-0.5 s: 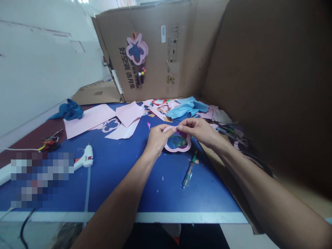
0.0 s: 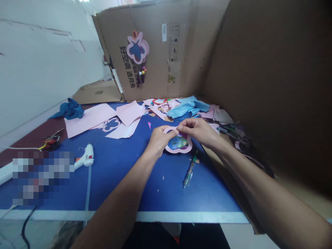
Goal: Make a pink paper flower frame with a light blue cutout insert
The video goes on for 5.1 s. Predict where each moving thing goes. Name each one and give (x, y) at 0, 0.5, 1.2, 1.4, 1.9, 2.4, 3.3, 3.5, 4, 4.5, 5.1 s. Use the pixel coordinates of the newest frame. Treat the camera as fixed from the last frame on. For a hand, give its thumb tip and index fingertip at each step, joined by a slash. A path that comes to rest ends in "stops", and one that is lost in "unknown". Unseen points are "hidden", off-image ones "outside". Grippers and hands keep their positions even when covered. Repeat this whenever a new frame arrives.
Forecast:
pink paper flower frame with iridescent blue film: (178, 141) (175, 136) (171, 133) (171, 134) (176, 137) (180, 138) (182, 135) (182, 136) (182, 136) (181, 137) (180, 140)
hollow pink paper flower outline: (178, 141) (175, 136) (171, 133) (171, 134) (176, 137) (180, 138) (182, 135) (182, 136) (182, 136) (181, 137) (180, 140)
left hand: (181, 131)/(177, 131) (176, 127)/(172, 127) (172, 124)/(169, 123) (171, 124)/(169, 123) (177, 128)/(174, 128) (179, 123)/(177, 128) (175, 120)/(174, 129) (177, 125)/(175, 131) (179, 124)/(178, 129) (183, 133)/(181, 131) (180, 130)/(176, 130)
right hand: (175, 128)/(178, 132) (180, 122)/(186, 131) (174, 134)/(182, 136) (175, 137)/(182, 136) (176, 126)/(178, 128) (177, 125)/(182, 129) (180, 123)/(185, 127) (179, 123)/(184, 127) (178, 124)/(184, 128) (177, 125)/(183, 129) (177, 127)/(181, 131)

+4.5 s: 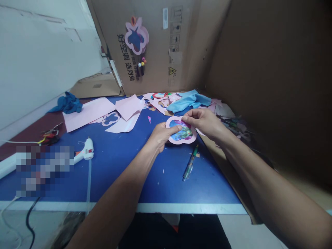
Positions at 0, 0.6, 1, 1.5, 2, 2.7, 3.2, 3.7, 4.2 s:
pink paper flower frame with iridescent blue film: (182, 131) (180, 134) (179, 136) (178, 136) (167, 126) (176, 134) (177, 136) (179, 133) (176, 128)
hollow pink paper flower outline: (182, 131) (180, 134) (179, 136) (178, 136) (167, 126) (176, 134) (177, 136) (179, 133) (176, 129)
left hand: (183, 127)/(181, 125) (181, 124)/(177, 124) (181, 124)/(177, 125) (181, 126)/(177, 126) (169, 116)/(166, 117) (179, 124)/(176, 125) (182, 125)/(177, 127) (182, 129)/(180, 124) (178, 126)/(176, 122)
right hand: (178, 119)/(184, 123) (177, 121)/(182, 125) (174, 123)/(180, 126) (175, 123)/(180, 127) (172, 129)/(180, 131) (176, 122)/(180, 126) (176, 124)/(180, 127) (177, 121)/(181, 125) (177, 119)/(181, 120)

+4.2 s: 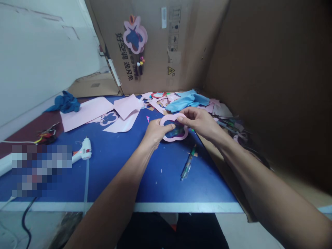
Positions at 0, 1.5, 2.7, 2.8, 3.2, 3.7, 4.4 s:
pink paper flower frame with iridescent blue film: (174, 128) (176, 127) (188, 120) (186, 120) (180, 123) (173, 135) (157, 150)
hollow pink paper flower outline: (174, 129) (175, 131) (168, 132) (162, 131) (136, 129) (135, 133) (135, 133)
left hand: (176, 126)/(174, 122) (178, 127)/(178, 122) (167, 128)/(168, 123) (162, 126)/(161, 121) (138, 124)/(134, 118) (131, 145)/(131, 133) (103, 198)/(113, 186)
right hand: (175, 118)/(179, 120) (176, 122)/(179, 122) (184, 118)/(185, 114) (185, 118)/(186, 113) (180, 121)/(180, 117) (170, 135)/(170, 129) (151, 152)/(149, 145)

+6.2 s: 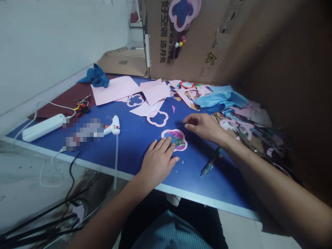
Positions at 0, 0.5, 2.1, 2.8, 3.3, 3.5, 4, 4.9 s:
white hot glue gun: (113, 127) (113, 127) (113, 127) (115, 130) (117, 167) (119, 189) (174, 225) (213, 151)
left hand: (178, 157)/(176, 145) (179, 158)/(176, 146) (184, 166)/(177, 147) (184, 167)/(176, 146) (184, 164)/(176, 144) (183, 162)/(175, 144) (180, 160)/(175, 143) (175, 161)/(175, 145)
right hand: (186, 126)/(182, 125) (185, 129)/(178, 128) (69, 176)/(68, 164) (88, 141)/(90, 140) unknown

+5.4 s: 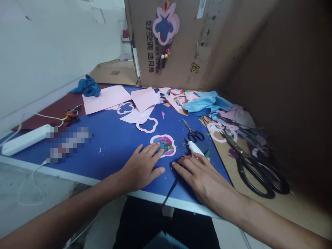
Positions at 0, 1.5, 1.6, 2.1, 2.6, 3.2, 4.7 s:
pink paper flower frame with iridescent blue film: (163, 145) (163, 145) (163, 145) (163, 145) (163, 145) (163, 145) (160, 138)
hollow pink paper flower outline: (147, 124) (147, 124) (147, 124) (141, 127) (131, 125) stops
white hot glue gun: (196, 151) (188, 157) stops
left hand: (162, 168)/(164, 152) (165, 171)/(165, 152) (165, 171)/(165, 152) (166, 171)/(165, 152) (167, 171)/(166, 153) (166, 171)/(165, 152) (162, 158)/(161, 143)
right hand: (186, 175)/(173, 165) (166, 129)/(161, 126) (160, 124)/(158, 120) (150, 124)/(149, 122) (155, 128)/(152, 126) (162, 133)/(159, 132) (160, 135)/(158, 132)

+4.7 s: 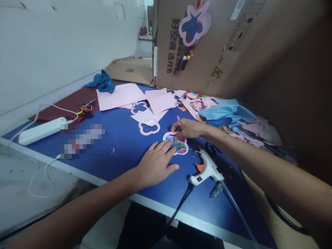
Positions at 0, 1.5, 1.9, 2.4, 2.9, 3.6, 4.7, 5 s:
pink paper flower frame with iridescent blue film: (176, 143) (174, 125) stops
left hand: (178, 166)/(177, 149) (175, 137)/(176, 130) (175, 137)/(177, 130) (175, 137)/(176, 130) (175, 138)/(176, 130) (175, 138)/(176, 130) (174, 133)/(174, 131) (174, 129)/(172, 131)
right hand: (176, 140)/(173, 137) (184, 124)/(186, 119) (183, 119)/(183, 115) (182, 119)/(182, 115) (181, 118)/(181, 112) (182, 127)/(176, 120) (176, 124)/(175, 127) (176, 124)/(175, 127)

